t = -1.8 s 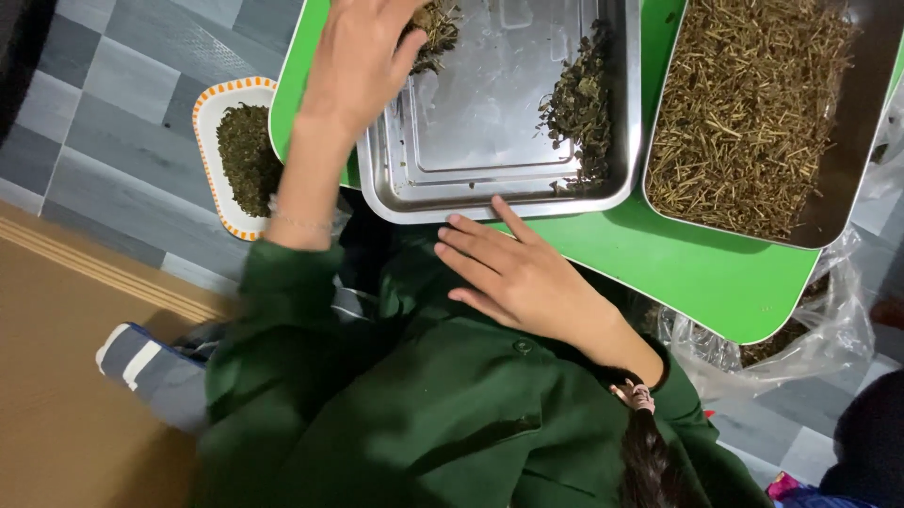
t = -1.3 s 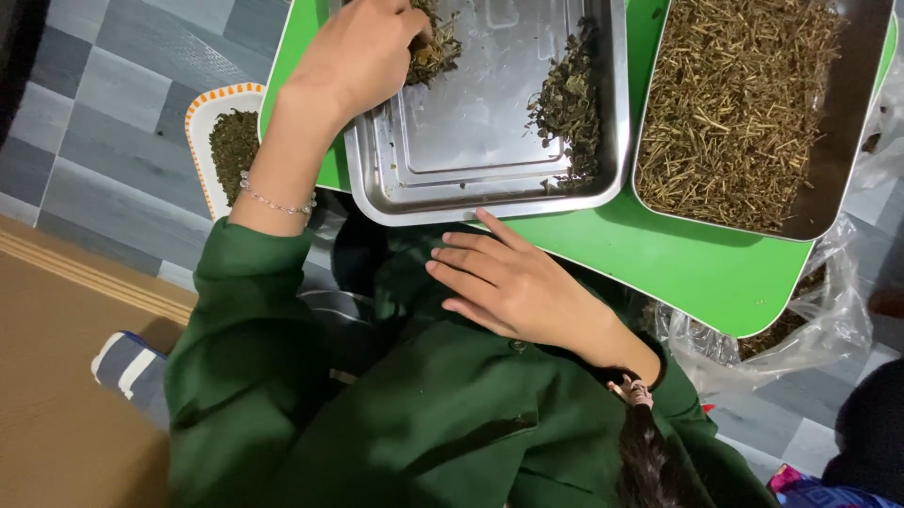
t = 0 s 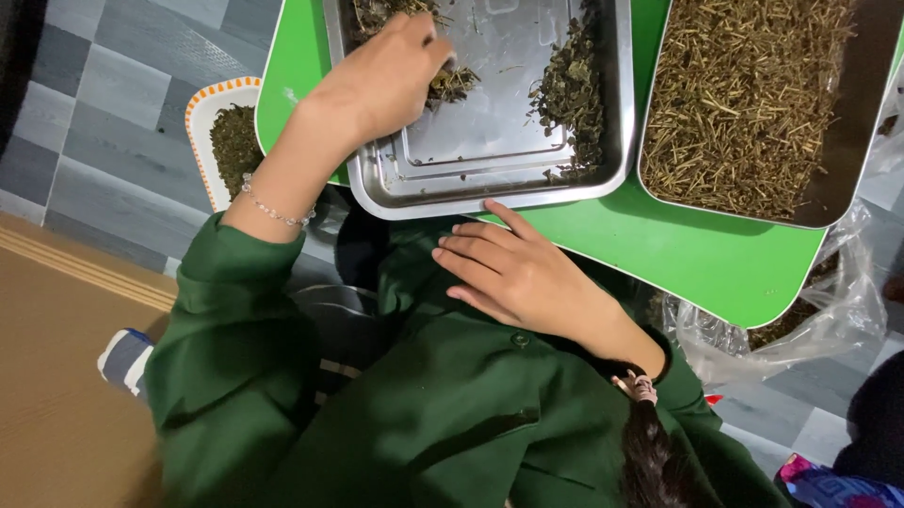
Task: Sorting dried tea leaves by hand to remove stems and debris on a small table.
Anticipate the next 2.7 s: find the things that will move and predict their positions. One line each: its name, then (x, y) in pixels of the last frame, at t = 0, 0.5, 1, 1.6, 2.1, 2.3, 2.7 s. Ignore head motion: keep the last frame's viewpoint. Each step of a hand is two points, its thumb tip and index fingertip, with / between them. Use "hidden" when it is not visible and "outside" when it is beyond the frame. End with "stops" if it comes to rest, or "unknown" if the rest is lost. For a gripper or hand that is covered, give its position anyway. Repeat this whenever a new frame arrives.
left hand: (414, 75)/(440, 54) (396, 80)/(432, 55) (382, 81)/(398, 58) (400, 82)/(415, 65) (288, 55)/(340, 24) (277, 59)/(302, 7) (391, 66)/(418, 74)
right hand: (454, 289)/(437, 249) (554, 74)/(546, 54) (524, 32)/(522, 38) (488, 22)/(494, 19) (469, 67)/(471, 61) (470, 61)/(470, 55) (430, 86)/(421, 90)

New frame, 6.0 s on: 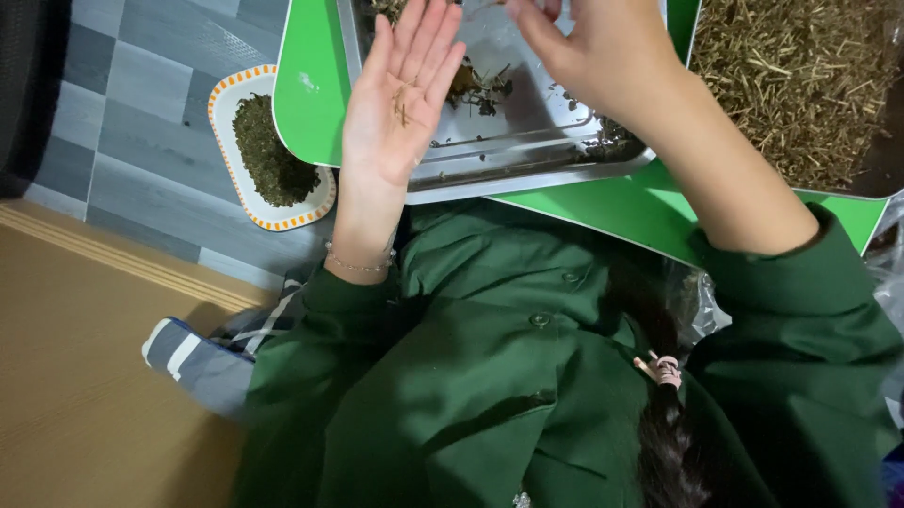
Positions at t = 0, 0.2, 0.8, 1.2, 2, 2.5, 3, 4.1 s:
bunch of thin tea stems: (401, 110) (409, 105) (296, 93) (300, 93) (316, 90) (321, 94) stops
left hand: (374, 26)/outside (389, 30)/(445, 12) (248, 42)/(260, 5) (254, 40)/(261, 8) (273, 37)/(285, 13) (278, 38)/(287, 17) (281, 38)/(294, 16) (281, 45)/(299, 16)

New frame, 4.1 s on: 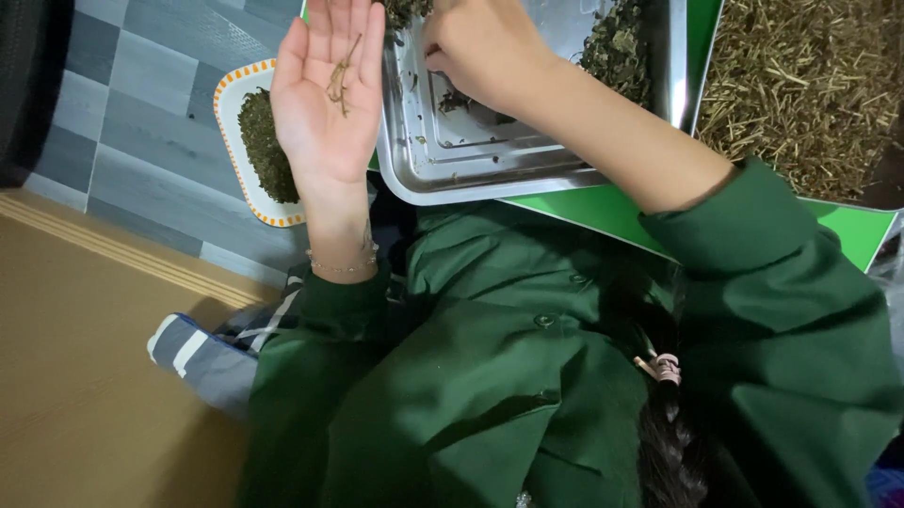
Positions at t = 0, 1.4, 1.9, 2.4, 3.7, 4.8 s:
bunch of thin tea stems: (339, 80) (358, 86) (407, 100) (362, 84) (391, 86) (413, 97)
left hand: (296, 28)/outside (327, 32)/outside (383, 38)/(424, 16) (319, 23)/outside (361, 23)/outside (393, 32)/(405, 48)
right hand: (436, 64)/(433, 53) (463, 52)/(454, 51) (438, 44)/(432, 41) (488, 89)/(484, 92) (541, 96)/(545, 88) (530, 97)/(531, 89)

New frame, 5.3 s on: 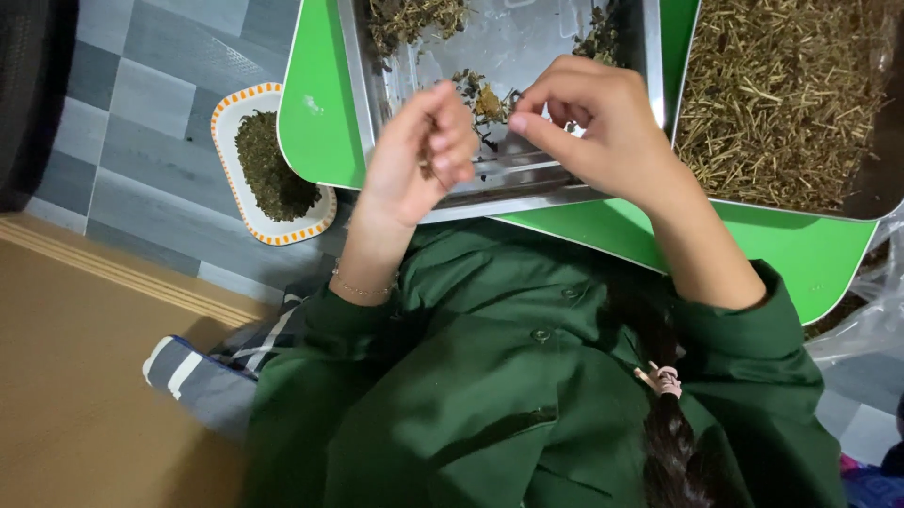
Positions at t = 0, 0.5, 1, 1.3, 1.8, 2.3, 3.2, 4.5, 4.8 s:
bunch of thin tea stems: (425, 159) hidden hidden hidden hidden hidden (436, 140) (442, 132) (440, 121)
dark curled tea sprig: (514, 102) (514, 99) (533, 90) (513, 108) (517, 113) (509, 111) hidden hidden hidden
left hand: (437, 91)/(446, 125) (487, 113)/(506, 113) (452, 84)/(477, 103) (494, 112)/(512, 99) (495, 112)/(509, 113) (486, 110)/(501, 115) (425, 83)/(471, 67) (431, 87)/(478, 61) (432, 88)/(479, 61)
right hand: (519, 127)/(520, 124) (522, 117)/(530, 115) (534, 108)/(541, 103) (526, 125)/(530, 121) (536, 128)/(535, 123) (527, 109)/(527, 118) (507, 66)/(503, 62) (464, 133)/(454, 108) (424, 201)/(427, 191)

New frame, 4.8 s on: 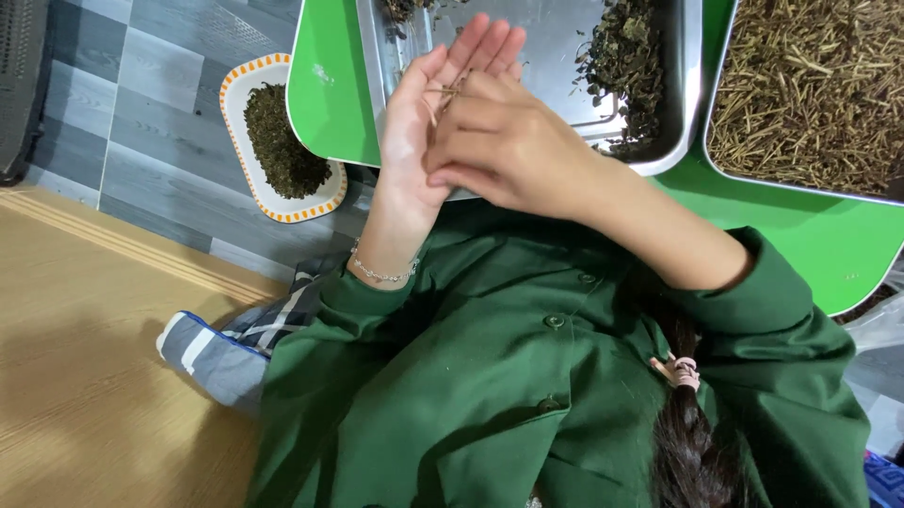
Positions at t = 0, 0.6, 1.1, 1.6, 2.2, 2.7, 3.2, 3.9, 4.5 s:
bunch of thin tea stems: (449, 90) (388, 85) (434, 100) (467, 103) (426, 90) (424, 91) (456, 107) (456, 106) (413, 94)
yellow-brown dried leaf: (502, 68) (502, 68) (502, 68) (505, 70) (507, 71) (518, 81) (534, 94) (547, 120) (547, 120)
left hand: (440, 55)/(492, 23) (362, 37)/(373, 7) (412, 45)/(449, 11) (446, 55)/(492, 27) (398, 41)/(430, 12) (396, 41)/(427, 17) (440, 58)/(486, 26) (432, 52)/(465, 27) (391, 43)/(365, 26)
right hand: (431, 177)/(434, 167) (517, 96)/(512, 87) (529, 77)/(521, 64) (504, 80)/(506, 62) (521, 89)/(527, 82) (545, 87)/(544, 74) (549, 70)/(550, 63) (566, 40)/(571, 27) (547, 109)/(542, 87)

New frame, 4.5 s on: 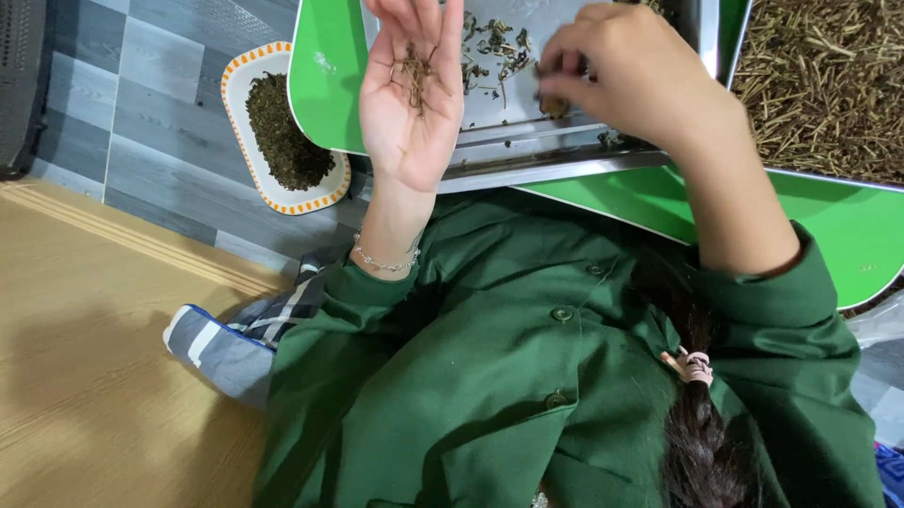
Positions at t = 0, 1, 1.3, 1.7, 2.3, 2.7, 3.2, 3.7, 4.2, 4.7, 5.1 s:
bunch of thin tea stems: (415, 76) (430, 76) (432, 78) (470, 92) (470, 95) (434, 82) (457, 88) (428, 77) stops
left hand: (391, 21)/(363, 2) (404, 24)/outside (409, 26)/outside (447, 45)/(487, 6) (451, 44)/(491, 12) (409, 29)/(431, 2) (437, 36)/(485, 7) (406, 26)/outside (405, 24)/outside stops
right hand: (556, 91)/(551, 68) (539, 69)/(539, 61) (541, 71)/(552, 51) (521, 84)/(517, 66) (542, 33)/(522, 19) (544, 49)/(545, 42) (503, 60)/(490, 43) (521, 87)/(521, 80) (520, 68)/(508, 50) (555, 30)/(551, 15) (573, 43)/(569, 37)

